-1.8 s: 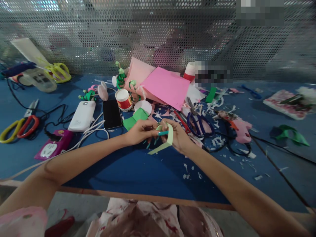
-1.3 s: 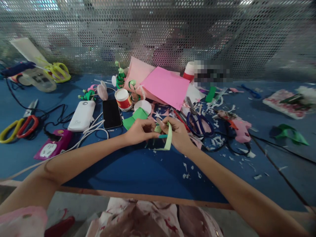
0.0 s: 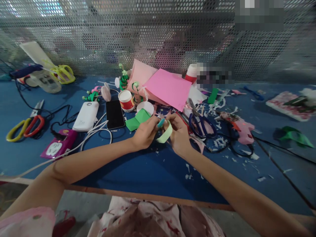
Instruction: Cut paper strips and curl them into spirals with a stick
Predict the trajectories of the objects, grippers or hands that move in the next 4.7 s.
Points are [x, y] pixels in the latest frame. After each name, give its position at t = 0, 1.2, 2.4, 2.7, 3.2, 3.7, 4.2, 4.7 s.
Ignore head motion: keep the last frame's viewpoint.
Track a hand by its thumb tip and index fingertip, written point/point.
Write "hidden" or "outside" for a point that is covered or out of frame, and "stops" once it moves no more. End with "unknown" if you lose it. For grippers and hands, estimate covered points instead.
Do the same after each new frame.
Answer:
light green paper strip: [167, 134] [179, 132] [183, 134] [182, 137] [185, 138] [183, 136] [173, 138] [175, 138]
left hand: [161, 125]/[159, 129] [159, 121]/[155, 125] [162, 124]/[159, 122] [163, 125]/[158, 120] [163, 125]/[160, 119] [163, 125]/[160, 116] [162, 124]/[153, 120] [158, 124]/[157, 129]
right hand: [162, 122]/[166, 124] [164, 120]/[163, 127] [168, 116]/[169, 121] [167, 118]/[168, 125] [168, 117]/[167, 129] [163, 122]/[164, 128] [163, 123]/[164, 129] [164, 122]/[163, 131]

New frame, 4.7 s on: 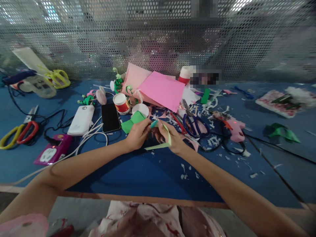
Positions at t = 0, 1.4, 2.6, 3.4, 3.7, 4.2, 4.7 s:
light green paper strip: [169, 139] [170, 133] [170, 141] [164, 135] [165, 133] [160, 136] [160, 135]
left hand: [153, 125]/[151, 130] [153, 121]/[150, 128] [153, 124]/[152, 128] [152, 120]/[154, 122] [154, 120]/[156, 121] [152, 121]/[149, 130] [153, 123]/[152, 128]

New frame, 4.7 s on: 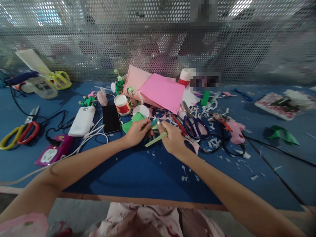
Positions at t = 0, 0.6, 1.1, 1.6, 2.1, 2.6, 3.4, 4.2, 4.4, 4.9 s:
light green paper strip: [161, 136] [166, 134] [168, 134] [168, 133] [166, 139] [150, 142] [155, 128] [153, 128] [132, 148] [147, 142]
left hand: [154, 124]/[153, 130] [153, 128]/[152, 126] [151, 128]/[151, 125] [154, 133]/[149, 123] [154, 131]/[153, 135] [151, 128]/[151, 136] [158, 132]/[157, 137] [152, 122]/[148, 133] [153, 122]/[151, 128] [153, 126]/[154, 122]
right hand: [158, 125]/[162, 133] [158, 125]/[159, 132] [159, 124]/[155, 131] [159, 125]/[157, 131] [158, 127]/[159, 134] [150, 139]/[153, 136] [163, 127]/[161, 134] [157, 127]/[157, 135] [156, 128]/[159, 136] [152, 137]/[155, 133]

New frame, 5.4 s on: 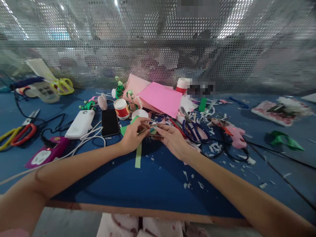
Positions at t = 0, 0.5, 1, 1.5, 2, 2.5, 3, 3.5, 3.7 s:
light green paper strip: [139, 149] [141, 145] [154, 159] [155, 156] [174, 154] [171, 159] [180, 160] [170, 151] [171, 151]
thin wooden stick: [155, 136] [151, 135] [149, 135] [148, 134] [149, 135] [151, 135] [152, 135] hidden hidden
left hand: [150, 129]/[150, 121] [147, 127]/[147, 114] [153, 129]/[155, 120] [152, 127]/[150, 120] [152, 130]/[150, 118] [152, 130]/[153, 121] [150, 124]/[152, 125] [151, 121]/[147, 131] [156, 123]/[150, 132]
right hand: [157, 128]/[154, 127] [158, 128]/[154, 126] [155, 135]/[151, 135] [157, 134]/[152, 135] [159, 133]/[150, 136] [162, 123]/[156, 134] [160, 125]/[161, 132] [158, 126]/[157, 131] [160, 137]/[159, 137]

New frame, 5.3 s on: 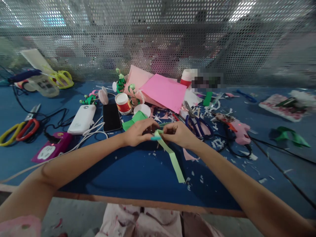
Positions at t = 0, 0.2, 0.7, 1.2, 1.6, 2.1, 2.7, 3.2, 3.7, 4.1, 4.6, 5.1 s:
light green paper strip: [171, 152] [170, 152] [159, 109] [185, 139] [155, 127] [160, 130] [160, 130] [158, 130] [161, 130] [162, 126] [161, 128] [160, 132]
thin wooden stick: hidden hidden [150, 131] [149, 130] [148, 130] hidden hidden hidden [167, 133] hidden hidden hidden
left hand: [157, 138]/[161, 130] [160, 148]/[159, 131] [149, 115]/[149, 118] [165, 158]/[178, 135] [148, 116]/[155, 106] [160, 126]/[155, 131] [161, 122]/[157, 128] [165, 132]/[160, 132] [163, 124]/[156, 130] [159, 120]/[156, 128] [162, 124]/[158, 131] [166, 127]/[157, 133]
right hand: [156, 138]/[165, 140] [155, 140]/[165, 140] [154, 138]/[164, 138] [156, 138]/[160, 143] [155, 135]/[165, 138] [156, 135]/[162, 137] [157, 135]/[161, 135] [155, 138]/[167, 136] [154, 135]/[161, 136] [158, 129]/[160, 137] [157, 131]/[157, 136] [155, 135]/[162, 137]

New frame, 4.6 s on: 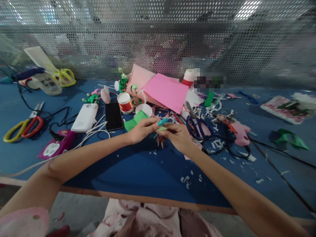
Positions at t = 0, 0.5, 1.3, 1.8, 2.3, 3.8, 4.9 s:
left hand: [163, 125]/[159, 131] [168, 128]/[159, 133] [160, 120]/[155, 126] [165, 128]/[159, 129] [163, 124]/[156, 127] [162, 122]/[153, 129] [158, 122]/[153, 129]
right hand: [158, 132]/[158, 136] [156, 135]/[163, 137] [158, 130]/[161, 136] [154, 136]/[160, 135] [154, 135]/[158, 134] [158, 133]/[159, 128] [164, 122]/[164, 127]

